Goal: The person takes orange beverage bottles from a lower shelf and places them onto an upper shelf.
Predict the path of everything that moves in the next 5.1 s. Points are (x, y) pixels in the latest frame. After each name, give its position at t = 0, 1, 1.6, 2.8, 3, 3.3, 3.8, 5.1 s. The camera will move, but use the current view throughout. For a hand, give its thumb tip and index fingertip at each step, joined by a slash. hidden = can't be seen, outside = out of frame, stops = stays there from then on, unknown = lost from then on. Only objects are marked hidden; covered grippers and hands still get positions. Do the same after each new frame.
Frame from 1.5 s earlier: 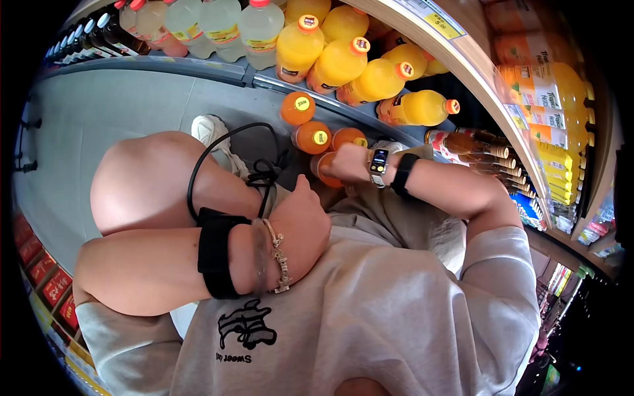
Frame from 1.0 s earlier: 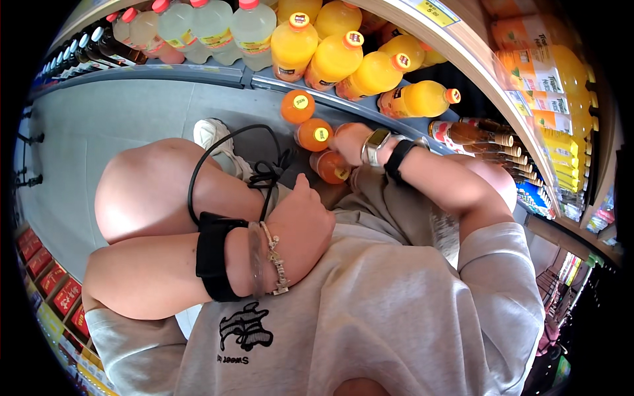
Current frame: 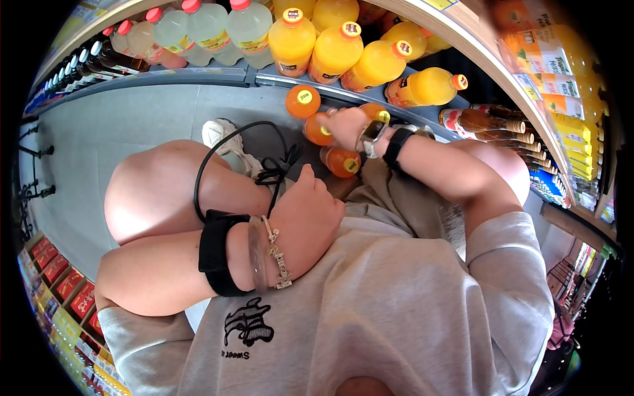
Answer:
orange drink bottle with yellow cap: (341, 160) (341, 160) (341, 160) (349, 145) (350, 147) stops
orange drink bottle with yellow cap: (319, 129) (331, 110) stops
right hand: (331, 140)/(327, 124) (346, 117)/(334, 96) (374, 119)/(374, 116) (358, 152)/(349, 151) (353, 145)/(357, 141) (387, 73)/(371, 56) unknown

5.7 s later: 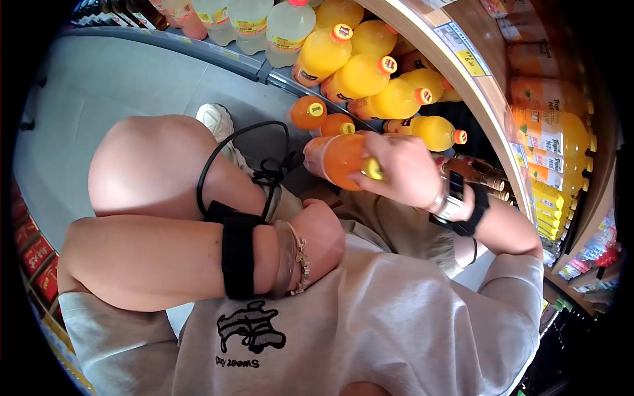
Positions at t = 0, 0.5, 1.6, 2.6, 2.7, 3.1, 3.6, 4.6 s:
orange drink bottle with yellow cap: (343, 161) (317, 157) stops
orange drink bottle with yellow cap: hidden hidden hidden (521, 11) (524, 22) (555, 83) (343, 156) (285, 142)
left hand: (311, 255)/(305, 254) (309, 249)/(302, 248) (312, 234)/(305, 231) (324, 218)/(317, 214) (326, 218)/(319, 213) (314, 239)/(307, 230) (277, 269)/(289, 245) (291, 241)/(284, 234)
right hand: (360, 174)/(372, 151) (326, 163)/(328, 153) unknown

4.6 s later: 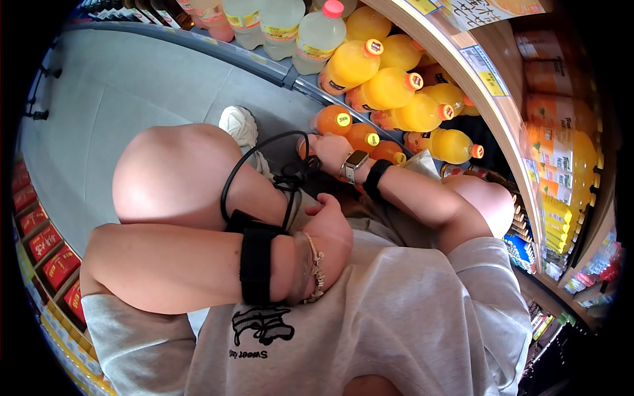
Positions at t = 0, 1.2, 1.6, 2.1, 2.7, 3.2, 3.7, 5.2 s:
orange drink bottle with yellow cap: hidden (544, 47) (546, 48) (544, 52) (481, 142) (301, 96) (299, 105) (305, 105)
left hand: (317, 245)/(310, 239) (332, 238)/(329, 225) (335, 229)/(328, 220) (339, 234)/(334, 231) (333, 255)/(325, 245) (324, 253)/(316, 237) (327, 248)/(319, 230) (340, 219)/(336, 214)
right hand: (313, 155)/(314, 145) (563, 28)/(566, 28) unknown

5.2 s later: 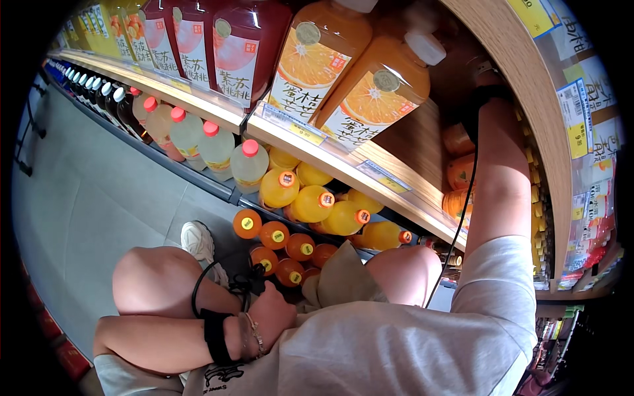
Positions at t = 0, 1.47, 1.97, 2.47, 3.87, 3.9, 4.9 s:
left hand: (281, 321)/(277, 318) (278, 316)/(293, 303) (278, 323)/(291, 310) (278, 326)/(287, 316) (396, 320)/(398, 303) (387, 322)/(391, 304) (193, 128)/(293, 48)
right hand: (451, 35)/(460, 32) (450, 314)/(455, 311) unknown

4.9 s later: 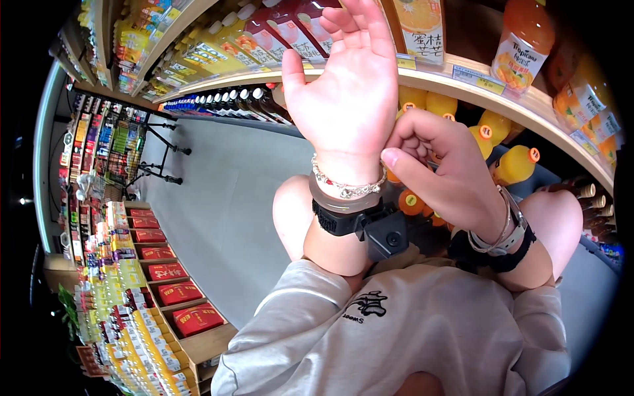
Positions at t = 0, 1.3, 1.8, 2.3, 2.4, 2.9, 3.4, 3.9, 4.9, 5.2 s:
orange drink bottle with yellow cap: (523, 47) (523, 47) (523, 47) (523, 47) (523, 47) (523, 47) (523, 47) (523, 47) (512, 48) (536, 41)
left hand: (292, 46)/(304, 5) (316, 53)/(335, 19) (306, 56)/(327, 24) (301, 52)/(323, 22) (300, 53)/(323, 24) (297, 50)/(321, 24) (292, 43)/(319, 17) outside (415, 38)/(408, 22) (501, 96)/(466, 0)
right hand: (390, 160)/(396, 160) (369, 166)/(350, 132) (370, 169)/(348, 130) (367, 171)/(349, 136) (365, 170)/(350, 137) (374, 157)/(361, 152) (390, 156)/(388, 155) (523, 17)/(530, 14) (489, 63)/(535, 34) (525, 79)/(537, 28)

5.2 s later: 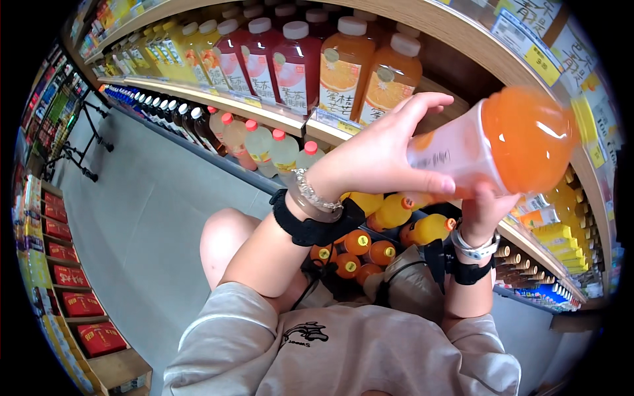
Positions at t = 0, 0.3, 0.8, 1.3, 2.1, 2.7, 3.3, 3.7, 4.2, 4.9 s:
orange drink bottle with yellow cap: (490, 148) (465, 167) (474, 175) (463, 172) (465, 165) (463, 166) (456, 157) (443, 162) (443, 162) (430, 163)
left hand: (444, 192)/(444, 100) (475, 207)/(458, 117) (484, 190)/(456, 129) (462, 163)/(452, 125) (450, 177)/(453, 117) (444, 177)/(450, 115) (466, 190)/(448, 100) (453, 169)/(443, 109) (453, 170)/(445, 105) (425, 163)/(432, 108)
right hand: (469, 180)/(494, 134) (495, 195)/(456, 135) (510, 189)/(466, 137) (489, 177)/(455, 130) (465, 186)/(473, 127) (464, 185)/(473, 126) (399, 180)/(484, 144) (395, 209)/(451, 128) (399, 214)/(451, 123) (394, 217)/(443, 125)

